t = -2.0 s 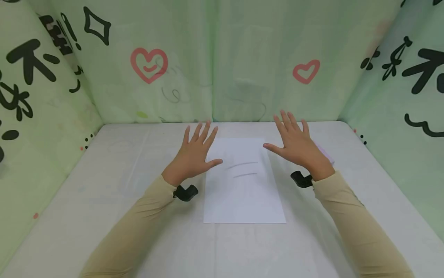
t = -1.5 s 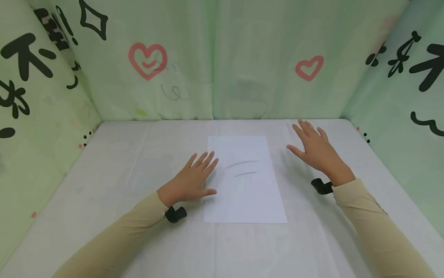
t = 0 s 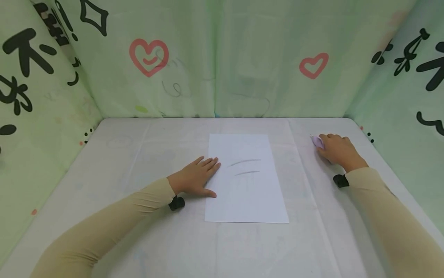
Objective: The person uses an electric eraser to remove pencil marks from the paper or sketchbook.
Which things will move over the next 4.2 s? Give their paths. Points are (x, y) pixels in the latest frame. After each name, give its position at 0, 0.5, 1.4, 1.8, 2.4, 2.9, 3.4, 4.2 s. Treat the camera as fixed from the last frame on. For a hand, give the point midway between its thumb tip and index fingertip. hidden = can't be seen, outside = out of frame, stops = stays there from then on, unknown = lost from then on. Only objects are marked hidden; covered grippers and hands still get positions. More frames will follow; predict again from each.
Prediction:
lilac electric eraser: (318, 143) (318, 143) (306, 140) (294, 146) (282, 159) (278, 161) (274, 151) (263, 144)
right hand: (323, 143) (325, 147) (313, 142) (302, 148) (294, 158) (292, 158) (288, 153) (275, 146)

